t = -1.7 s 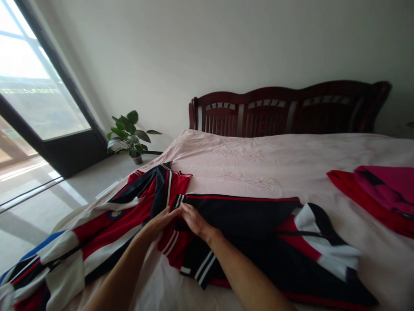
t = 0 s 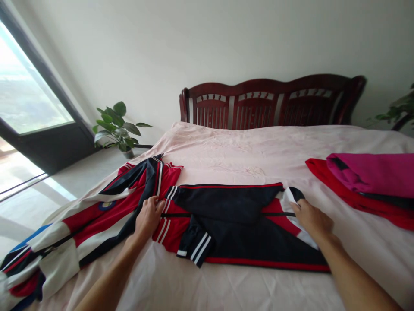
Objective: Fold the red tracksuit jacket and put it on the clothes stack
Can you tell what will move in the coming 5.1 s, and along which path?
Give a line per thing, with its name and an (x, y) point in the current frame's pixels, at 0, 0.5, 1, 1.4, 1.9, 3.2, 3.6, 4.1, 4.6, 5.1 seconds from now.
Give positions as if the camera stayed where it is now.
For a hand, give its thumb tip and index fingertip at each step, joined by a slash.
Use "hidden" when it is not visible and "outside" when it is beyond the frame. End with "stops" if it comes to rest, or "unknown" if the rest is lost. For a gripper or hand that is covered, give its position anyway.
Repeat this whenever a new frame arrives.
red tracksuit jacket with navy sleeves: (236, 225) (236, 225) (234, 223) (234, 224) (233, 223) (238, 223) (239, 222) (242, 222) (260, 226) (263, 224)
left hand: (164, 202)/(160, 199) (192, 251)/(198, 239) (162, 228)/(161, 229) (177, 211)/(175, 196) (185, 213)/(185, 200) (170, 201)/(159, 200) (173, 201)/(167, 205) (185, 192)/(177, 186) (231, 243)/(233, 211) (230, 236)/(242, 216)
right hand: (293, 202)/(297, 208) (293, 202)/(297, 209) (292, 202)/(296, 208) (293, 202)/(296, 208) (296, 202)/(297, 208) (241, 199)/(247, 190) (199, 207)/(199, 190) (192, 202)/(193, 190) (225, 196)/(223, 195) (235, 190)/(233, 182)

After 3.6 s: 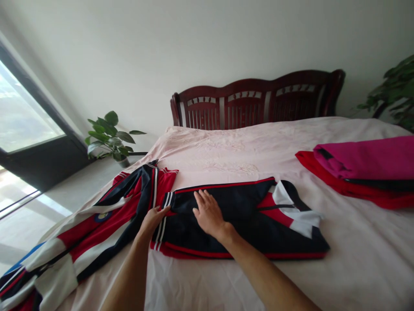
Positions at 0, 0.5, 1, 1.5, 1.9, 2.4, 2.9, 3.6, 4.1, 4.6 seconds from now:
red tracksuit jacket with navy sleeves: (236, 219) (238, 219) (254, 221) (257, 219) (257, 221) (261, 222) (259, 222) (259, 227) (224, 232) (235, 225)
left hand: (170, 205)/(164, 210) (180, 195)/(172, 190) (227, 240)/(227, 209) (227, 233)/(236, 213) (255, 253)/(261, 226) (236, 240)/(247, 234) (242, 253)/(252, 243) (220, 222)/(214, 210) unknown
right hand: (195, 208)/(195, 192) (188, 204)/(189, 193) (219, 195)/(218, 194) (228, 189)/(226, 181) (250, 188)/(252, 175) (223, 193)/(223, 185) (213, 180)/(215, 183) (235, 207)/(239, 193) (214, 215)/(216, 200) unknown

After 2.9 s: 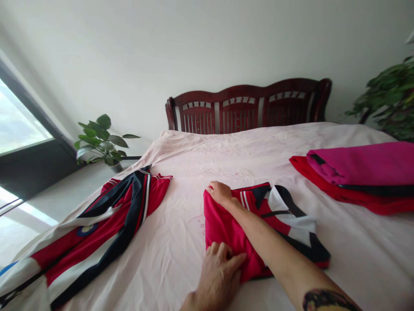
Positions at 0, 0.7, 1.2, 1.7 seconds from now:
red tracksuit jacket with navy sleeves: (256, 232) (255, 237) (219, 243) (230, 237)
left hand: (238, 266)/(248, 255) (214, 233)/(209, 219) unknown
right hand: (208, 186)/(210, 189) (230, 216)/(235, 199) (208, 224)/(211, 208) unknown

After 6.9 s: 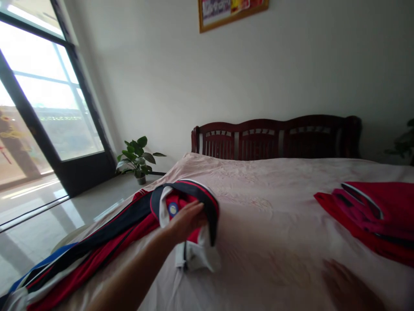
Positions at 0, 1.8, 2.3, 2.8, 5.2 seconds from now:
red, white and navy jacket with blue badge: (184, 216) (208, 237) (228, 243) (270, 262) (257, 259)
right hand: (331, 285)/(322, 276) (216, 283)/(212, 283) (318, 244)/(315, 247) (313, 233)/(297, 219) (395, 289)/(359, 264)

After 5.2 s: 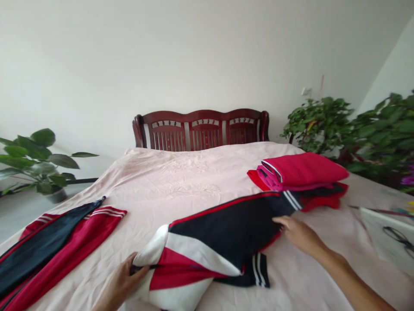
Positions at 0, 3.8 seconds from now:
red, white and navy jacket with blue badge: (207, 251) (198, 229)
left hand: (152, 261)/(148, 258) (130, 247)/(129, 248)
right hand: (289, 226)/(273, 217) (267, 223)/(265, 222)

